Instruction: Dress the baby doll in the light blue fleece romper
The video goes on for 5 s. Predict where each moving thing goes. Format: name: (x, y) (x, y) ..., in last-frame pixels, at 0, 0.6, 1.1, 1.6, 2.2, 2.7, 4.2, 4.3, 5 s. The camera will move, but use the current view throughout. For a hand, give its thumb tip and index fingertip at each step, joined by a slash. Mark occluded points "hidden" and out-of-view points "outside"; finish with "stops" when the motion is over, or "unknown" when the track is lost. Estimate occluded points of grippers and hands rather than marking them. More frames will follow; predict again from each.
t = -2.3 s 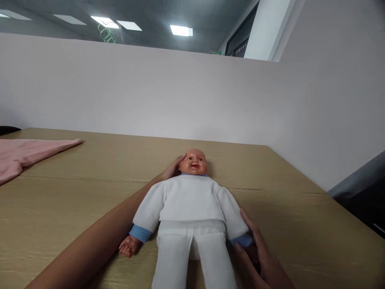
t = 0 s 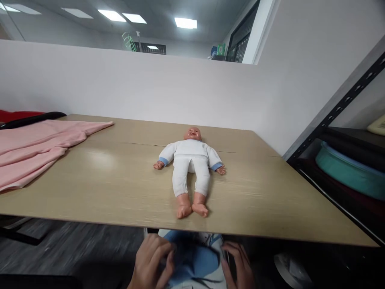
light blue fleece romper: (194, 257) (185, 265) outside (225, 258) (194, 181) (190, 157) (194, 171) (192, 178) (195, 178)
left hand: (171, 252)/(176, 252) outside outside/(212, 227) (217, 230)/(221, 200) (207, 161)/(207, 155) (187, 161)/(191, 156) (183, 205)/(194, 192) (189, 203)/(193, 188) (184, 174)/(183, 170)
right hand: (229, 264)/(223, 254) (204, 245)/(204, 229) outside/(211, 288) (238, 198)/(239, 204) (220, 189)/(204, 170) (196, 167)/(186, 155) (215, 214)/(184, 186) (198, 211)/(185, 186) (197, 175)/(194, 169)

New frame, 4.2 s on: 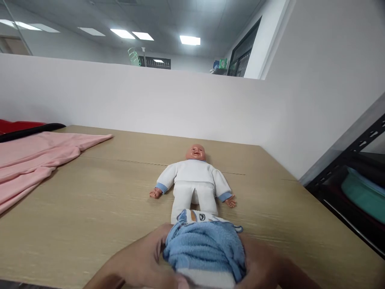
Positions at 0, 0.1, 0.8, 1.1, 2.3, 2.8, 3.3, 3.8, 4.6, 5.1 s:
light blue fleece romper: (203, 245) (198, 244) (201, 226) (192, 253) (197, 228) (207, 230) (210, 228) (210, 228) (219, 228) (220, 230)
left hand: outside/(201, 262) outside/(199, 246) (186, 214)/(185, 204) (179, 260)/(180, 230) (176, 217)/(180, 204) (196, 212)/(194, 193) (215, 214)/(217, 207) (208, 220)/(216, 211) (211, 242)/(221, 235) (206, 232)/(214, 228)
right hand: outside/(187, 254) outside/(188, 242) (203, 215)/(199, 204) (201, 250)/(190, 232) (198, 228)/(196, 214) (223, 222)/(208, 197) (228, 231)/(221, 217) (230, 237)/(219, 226) (227, 214)/(220, 222) (244, 239)/(233, 241)

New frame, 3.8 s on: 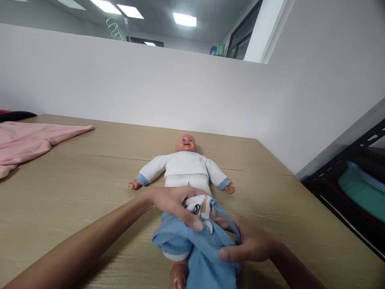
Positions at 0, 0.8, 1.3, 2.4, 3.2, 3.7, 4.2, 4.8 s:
light blue fleece romper: (200, 245) (211, 244) (212, 247) (212, 260) (207, 260) (204, 238) (195, 233) (187, 223)
left hand: (197, 237)/(208, 220) (200, 269)/(213, 255) (194, 253)/(205, 243) (209, 262)/(216, 238) (206, 259)/(208, 223) (199, 243)/(210, 227) (184, 244)/(182, 216) (169, 217)/(171, 208)
right hand: (225, 256)/(211, 239) (221, 225)/(213, 231) (243, 265)/(228, 258) (216, 274)/(220, 243) (226, 265)/(225, 238) (224, 243)/(225, 221) (225, 239)/(218, 214) (214, 205)/(206, 201)

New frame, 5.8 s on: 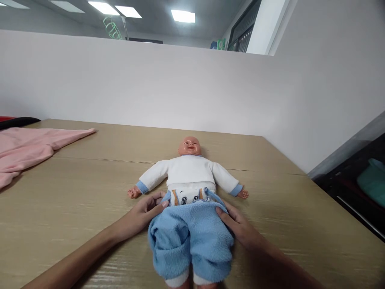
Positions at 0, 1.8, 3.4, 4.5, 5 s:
light blue fleece romper: (191, 233) (188, 213) (189, 207) hidden (179, 214)
left hand: (170, 202)/(174, 205) (175, 173)/(177, 174) (167, 186)/(171, 178) unknown
right hand: (217, 206)/(208, 198) (208, 182)/(208, 180) (214, 197)/(210, 185) unknown

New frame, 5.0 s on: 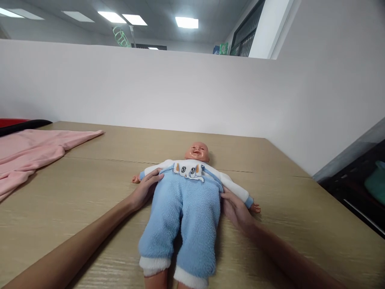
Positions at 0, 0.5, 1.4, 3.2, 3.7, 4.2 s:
baby doll in white outfit: (188, 183) (194, 184) (196, 186) (193, 186) (196, 185) hidden
light blue fleece romper: (183, 213) (192, 215) (191, 208) (190, 207) (192, 208) (191, 212)
left hand: (164, 174)/(166, 175) (169, 173)/(171, 176) (165, 175)/(166, 176) (182, 158)/(181, 159) (187, 163)/(188, 162) (217, 169)/(216, 166)
right hand: (221, 194)/(212, 182) (223, 177)/(219, 180) (161, 168)/(156, 166) (195, 157)/(194, 160) (208, 161)/(210, 162) unknown

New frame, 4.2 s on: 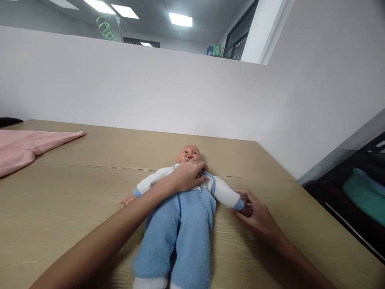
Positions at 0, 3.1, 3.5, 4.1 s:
left hand: (207, 177)/(207, 173) (205, 173)/(204, 167) (216, 190)/(211, 189) (216, 187)/(215, 180)

